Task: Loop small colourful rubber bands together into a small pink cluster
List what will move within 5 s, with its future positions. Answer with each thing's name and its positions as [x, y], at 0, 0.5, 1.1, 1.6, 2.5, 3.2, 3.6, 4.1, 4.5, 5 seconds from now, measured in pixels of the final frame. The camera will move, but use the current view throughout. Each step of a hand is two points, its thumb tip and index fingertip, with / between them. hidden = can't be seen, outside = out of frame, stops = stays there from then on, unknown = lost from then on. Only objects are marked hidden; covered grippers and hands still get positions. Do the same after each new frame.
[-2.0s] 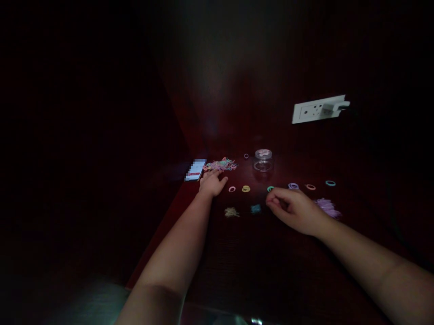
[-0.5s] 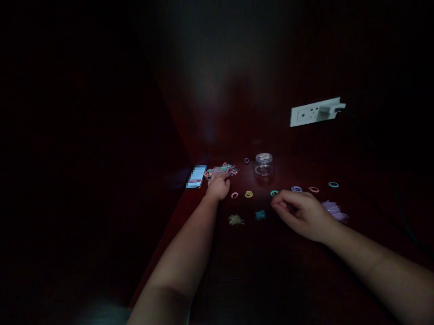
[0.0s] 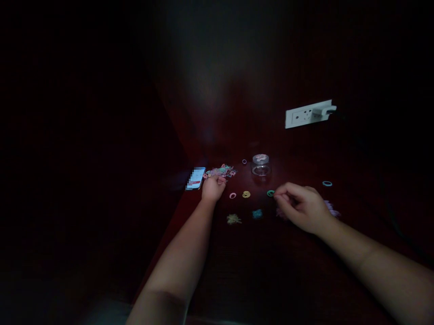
small thin rubber band: [225, 182] [258, 190] [267, 202] [267, 201] [267, 201] [268, 202] [267, 204] [268, 204] [268, 204] [267, 209]
left hand: [224, 182]/[225, 182] [254, 192]/[251, 192] [264, 203]/[264, 202] [262, 202]/[263, 199] [264, 204]/[266, 198] [264, 205]/[266, 200] [265, 206]/[263, 203] stops
right hand: [276, 199]/[279, 203] [271, 199]/[271, 195] [271, 206]/[272, 206] [272, 206]/[273, 206] [271, 202]/[272, 205] [271, 205]/[272, 205] [270, 206]/[271, 206] [273, 205]/[276, 208] [271, 207]/[273, 207] [267, 212]/[275, 213]

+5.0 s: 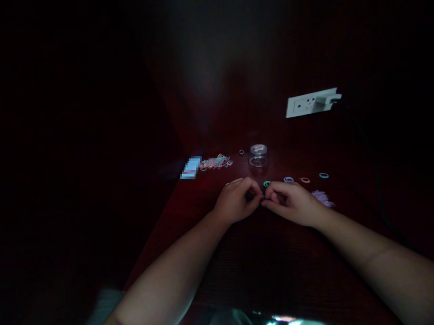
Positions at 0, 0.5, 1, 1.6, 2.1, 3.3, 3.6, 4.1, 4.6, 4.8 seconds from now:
right hand: [263, 202]/[271, 204] [267, 199]/[269, 200] [267, 199]/[268, 196] [268, 197]/[268, 197] [268, 196]/[268, 197] [269, 193]/[267, 197] [269, 194]/[267, 196] [266, 197]/[268, 196] stops

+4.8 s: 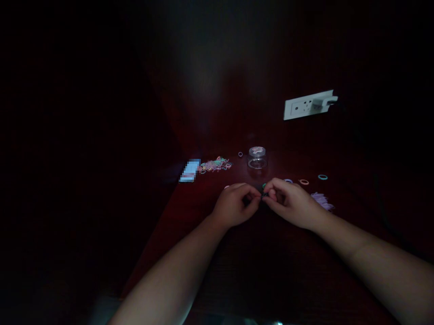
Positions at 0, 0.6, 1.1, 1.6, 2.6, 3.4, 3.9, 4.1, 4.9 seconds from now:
small thin rubber band: [262, 197] [262, 194] [259, 199] [251, 204] hidden hidden hidden hidden hidden
left hand: [258, 199]/[259, 199] [258, 198]/[258, 198] [254, 201]/[254, 202] [246, 207]/[249, 207] [224, 176]/[225, 169] [223, 174]/[224, 171] [222, 174]/[222, 170] [219, 173]/[220, 172] [216, 174]/[217, 173]
right hand: [265, 199]/[267, 197] [267, 194]/[268, 198] [267, 197]/[267, 202] [266, 200]/[268, 204] [266, 198]/[268, 203] [265, 199]/[267, 206] stops

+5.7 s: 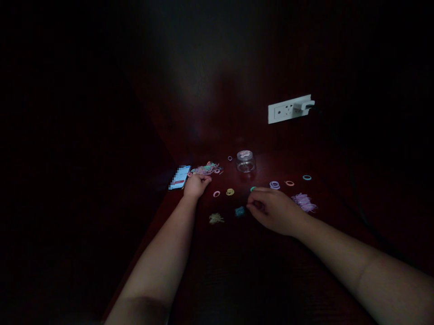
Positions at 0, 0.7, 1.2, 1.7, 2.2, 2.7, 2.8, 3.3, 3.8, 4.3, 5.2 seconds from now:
small teal rubber band: hidden [207, 177] [227, 178] [245, 197] [246, 197] [246, 196] [245, 195] [245, 198] stops
left hand: [210, 179]/[210, 179] [207, 176]/[207, 177] [224, 180]/[225, 181] [241, 197]/[244, 198] [241, 199]/[243, 199] [241, 198]/[242, 200] [241, 198]/[242, 200] [241, 199]/[242, 201] [242, 199]/[243, 201] [241, 199]/[242, 199] [244, 202]/[242, 203]
right hand: [251, 206]/[251, 210] [249, 206]/[250, 211] [250, 201]/[247, 194] [250, 200]/[247, 198] [251, 196]/[252, 201] [251, 194]/[250, 201] [251, 194]/[249, 200] [251, 201]/[246, 195] [252, 197]/[252, 199] stops

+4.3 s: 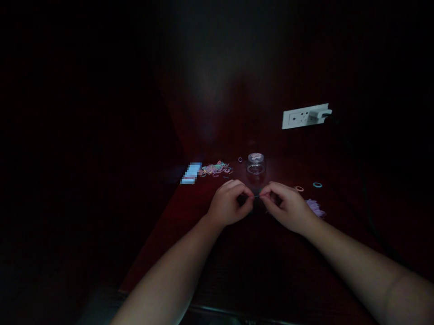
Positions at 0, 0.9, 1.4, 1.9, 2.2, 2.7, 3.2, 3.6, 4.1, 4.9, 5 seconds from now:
left hand: [251, 198]/[252, 199] [252, 202]/[251, 203] [252, 202]/[251, 203] [253, 206]/[253, 204] [249, 204]/[250, 204] [250, 205]/[252, 205] [245, 205]/[247, 205] [247, 206]/[248, 206] stops
right hand: [263, 197]/[262, 200] [263, 198]/[262, 203] [262, 200]/[261, 204] [262, 201]/[262, 204] [262, 200]/[263, 204] [261, 202]/[259, 205] [263, 202]/[261, 204] [260, 203]/[258, 204] [259, 206]/[257, 208] [263, 206]/[263, 208] [263, 206]/[262, 208]

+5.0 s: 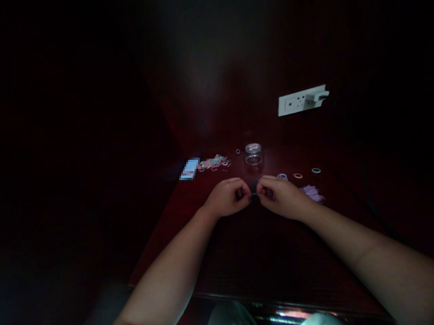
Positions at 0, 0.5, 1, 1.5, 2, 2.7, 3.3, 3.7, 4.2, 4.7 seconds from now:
left hand: [248, 197]/[248, 197] [246, 198]/[248, 198] [246, 197]/[249, 198] [244, 197]/[247, 198] [243, 199]/[245, 200] [242, 200]/[245, 200] [239, 193]/[241, 196] [215, 178]/[220, 172] [221, 178]/[224, 171] [223, 179]/[225, 173]

